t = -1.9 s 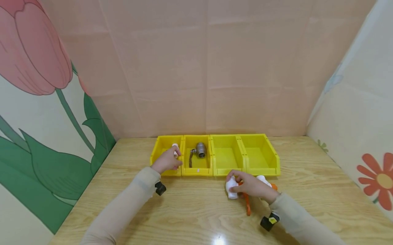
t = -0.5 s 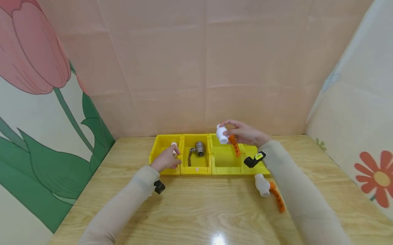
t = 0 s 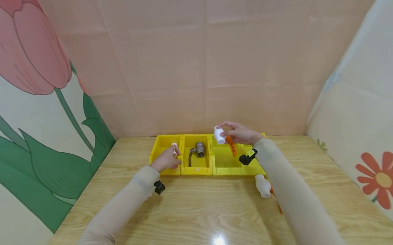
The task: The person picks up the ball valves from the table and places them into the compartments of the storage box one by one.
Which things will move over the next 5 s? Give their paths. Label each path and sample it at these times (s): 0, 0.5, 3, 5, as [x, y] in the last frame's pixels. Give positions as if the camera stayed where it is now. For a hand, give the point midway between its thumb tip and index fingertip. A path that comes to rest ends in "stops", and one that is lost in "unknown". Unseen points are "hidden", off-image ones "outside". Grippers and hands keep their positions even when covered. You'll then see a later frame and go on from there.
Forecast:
white ball valve with orange handle: [222, 136] [221, 140] hidden [219, 153]

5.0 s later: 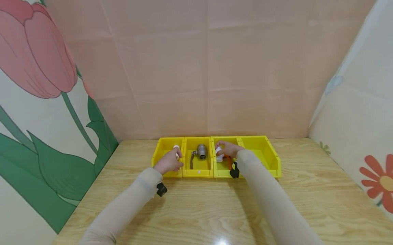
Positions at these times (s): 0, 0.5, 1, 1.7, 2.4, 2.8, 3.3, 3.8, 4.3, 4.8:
right hand: [224, 153] [383, 168] unknown

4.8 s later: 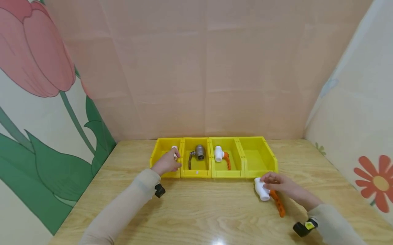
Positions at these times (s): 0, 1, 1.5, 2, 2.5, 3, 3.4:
white ball valve with orange handle: [265, 191] [264, 191] [263, 191] [263, 190] [261, 170] [262, 139] [258, 126]
right hand: [270, 184] [266, 188] [264, 189] [264, 186] [262, 168] [264, 136] [260, 122]

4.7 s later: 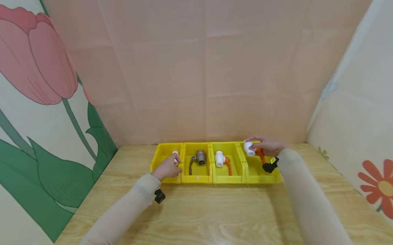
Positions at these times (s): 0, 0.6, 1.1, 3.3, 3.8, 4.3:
white ball valve with orange handle: [252, 149] [251, 152] [251, 153] hidden [250, 158] [250, 157]

